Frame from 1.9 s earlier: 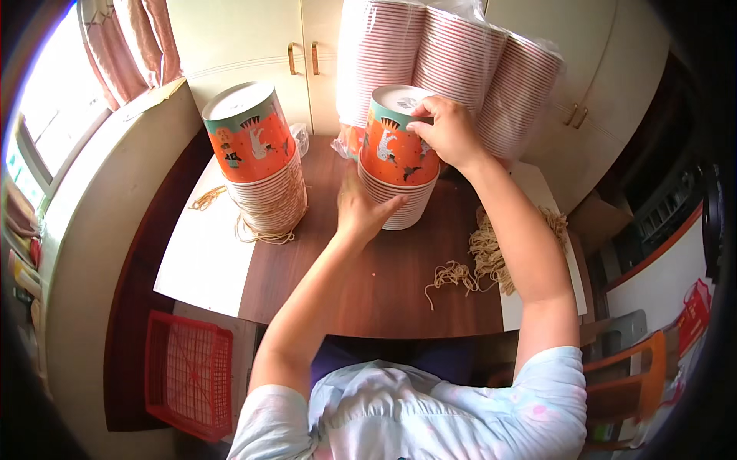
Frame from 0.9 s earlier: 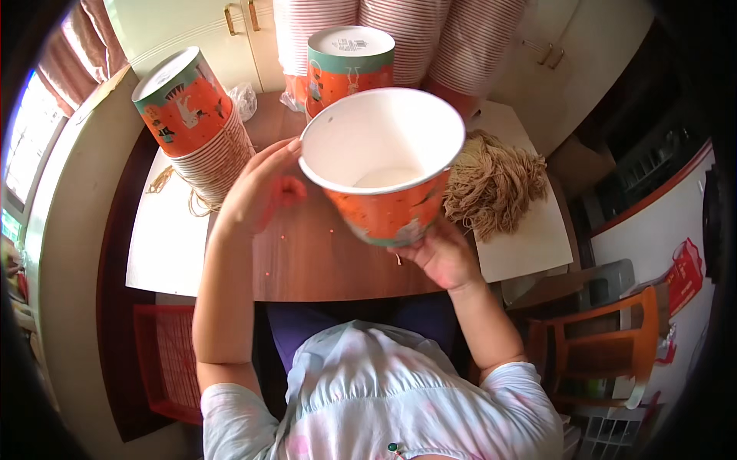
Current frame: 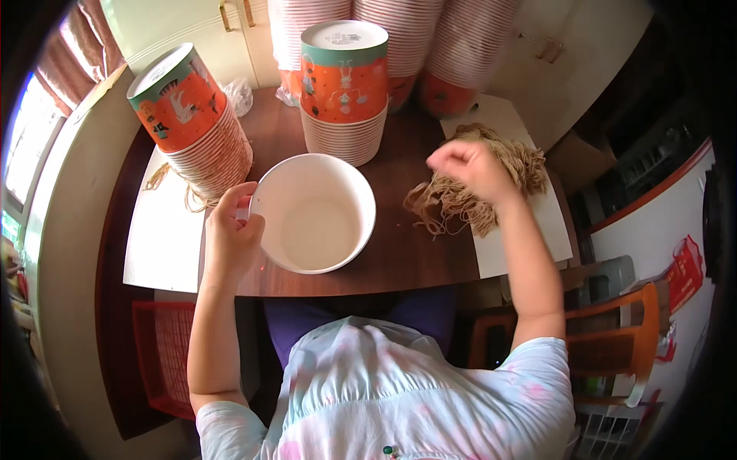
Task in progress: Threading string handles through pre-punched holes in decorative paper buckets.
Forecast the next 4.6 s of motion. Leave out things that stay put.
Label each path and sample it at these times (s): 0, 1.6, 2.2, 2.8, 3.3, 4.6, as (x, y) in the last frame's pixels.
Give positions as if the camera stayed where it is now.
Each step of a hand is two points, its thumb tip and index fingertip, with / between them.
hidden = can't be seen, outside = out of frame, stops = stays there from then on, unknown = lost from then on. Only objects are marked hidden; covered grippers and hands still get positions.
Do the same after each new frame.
orange paper bucket with green band: (312, 214) (324, 205) stops
single tan handle string: hidden (579, 123) (404, 227) (391, 250) (361, 260) (355, 276)
small tangle of tan strings: (428, 202) (400, 188) stops
left hand: (254, 215)/(255, 184) (421, 173)/(423, 165) (392, 239)/(406, 210) (370, 267)/(377, 250) (352, 267)/(356, 257) (349, 278)/(345, 275)
right hand: (436, 162)/(434, 165) (566, 8)/(552, 22) (423, 242)/(421, 249) (412, 257)/(421, 262) (371, 264)/(349, 255) (366, 280)/(363, 272)

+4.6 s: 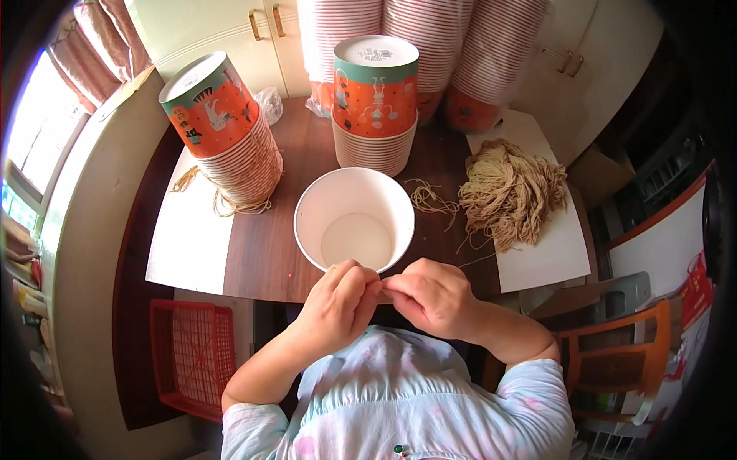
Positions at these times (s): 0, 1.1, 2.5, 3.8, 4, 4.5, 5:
orange paper bucket with green band: (354, 221) (354, 221) (357, 232) (338, 208) stops
single tan handle string: (382, 286) (370, 298) (307, 215) (335, 238) (334, 242) (320, 259) (319, 264)
left hand: (376, 288)/(373, 285) (362, 299)/(367, 305) (299, 224)/(303, 213) (298, 253)/(304, 253) (301, 256)/(306, 249) (316, 275)/(315, 263) (312, 275)/(313, 266)
right hand: (393, 290)/(391, 283) (392, 305)/(380, 297) (313, 214)/(315, 217) (374, 245)/(362, 223) (368, 259)/(355, 228) (323, 312)/(315, 302) (333, 263)/(322, 258)

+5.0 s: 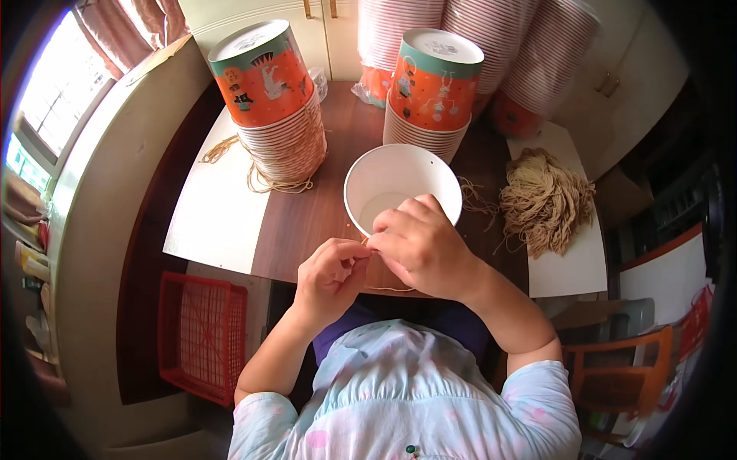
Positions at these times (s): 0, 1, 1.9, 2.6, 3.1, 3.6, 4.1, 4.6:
orange paper bucket with green band: (402, 191) (402, 191) (381, 186) (364, 186) stops
left hand: (359, 261)/(363, 252) (369, 265)/(368, 242) (362, 251)/(353, 238) (354, 261)/(350, 254) (350, 259)/(353, 248) (346, 262)/(344, 253) stops
right hand: (386, 250)/(377, 243) (395, 260)/(393, 252) (375, 259)/(373, 238) (372, 246)/(355, 242) (369, 248)/(355, 243) (370, 247)/(361, 240) stops

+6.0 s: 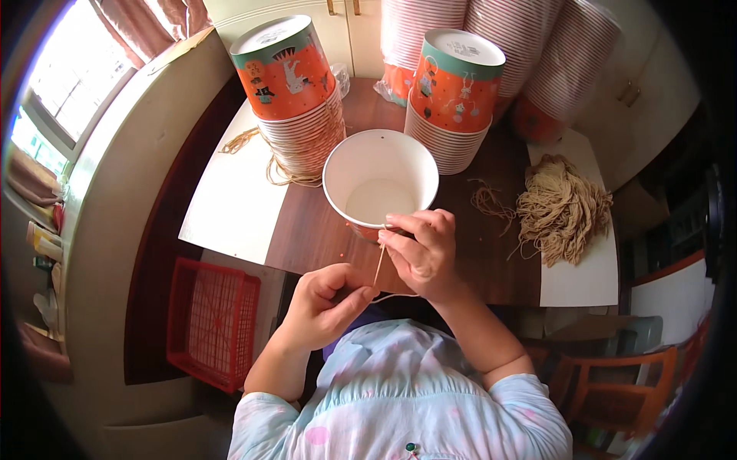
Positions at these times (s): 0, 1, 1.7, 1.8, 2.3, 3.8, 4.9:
orange paper bucket with green band: (380, 183) (429, 212) (433, 216) (433, 216) (433, 216) (433, 216) (460, 233)
single tan handle string: (378, 269) (418, 254) (397, 210) (403, 210) (407, 200) (402, 194) (397, 224)
left hand: (370, 291)/(366, 297) (334, 251)/(336, 266) (383, 202)/(383, 224) (392, 201)/(390, 223) (394, 198)/(400, 214) (383, 208)/(380, 184) (386, 232)/(390, 225)
right hand: (384, 244)/(385, 236) (491, 264)/(474, 201) (432, 203)/(426, 157) (423, 208)/(411, 157) (417, 203)/(413, 202) (406, 196)/(406, 201) (405, 226)/(404, 228)

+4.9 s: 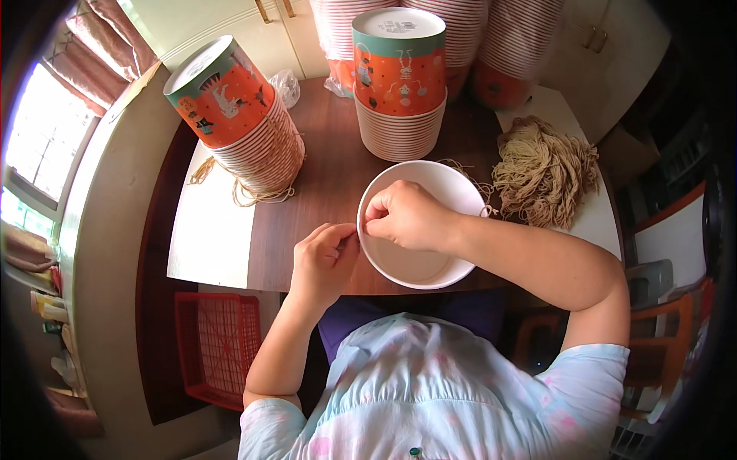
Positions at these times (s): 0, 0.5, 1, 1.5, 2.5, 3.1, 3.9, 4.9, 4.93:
orange paper bucket with green band: (420, 230) (414, 218) (378, 208) (381, 223) (381, 223) (361, 217) (320, 221) stops
single tan handle string: (362, 227) (363, 238) (397, 246) (408, 217) (395, 233) (365, 260) (335, 240) stops
left hand: (353, 237)/(356, 230) (330, 255)/(332, 256) (354, 279)/(358, 281) (374, 293)/(380, 277) (360, 297)/(359, 294) (358, 290)/(353, 286) (350, 289)/(345, 283) (342, 290)/(340, 284) (342, 290)/(339, 283)
right hand: (370, 228)/(370, 229) (387, 295)/(387, 231) (418, 258)/(422, 245) (385, 308)/(378, 304) (393, 299)/(393, 294) (375, 289)/(371, 278) (367, 272)/(354, 271) (369, 265)/(356, 266) (369, 265)/(355, 267)

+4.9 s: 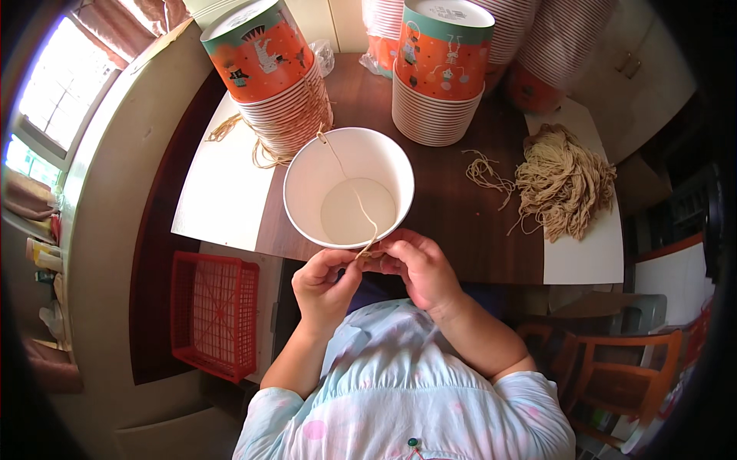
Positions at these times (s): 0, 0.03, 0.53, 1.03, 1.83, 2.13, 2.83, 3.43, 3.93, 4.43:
orange paper bucket with green band: (349, 187) (349, 188) (346, 183) (345, 183) (342, 185) (351, 184) (369, 180) (144, 46) (259, 41) (254, 46)
single tan handle string: (362, 207) (361, 207) (357, 208) (355, 205) (350, 200) (344, 198) (343, 202) hidden hidden hidden
left hand: (357, 263)/(355, 256) (356, 263)/(355, 256) (359, 262)/(359, 256) (358, 260)/(354, 256) (361, 267)/(354, 260) (336, 268)/(328, 266) (334, 300)/(331, 288) (165, 118)/(119, 81) (269, 57)/(222, 40) (390, 130)/(337, 73)
right hand: (389, 240)/(375, 240) (389, 240)/(374, 240) (382, 246)/(369, 241) (384, 239)/(373, 240) (365, 261)/(367, 246) (367, 247)/(369, 243) (401, 143)/(401, 129) (248, 30)/outside (285, 37)/(291, 23) (452, 45)/(462, 30)

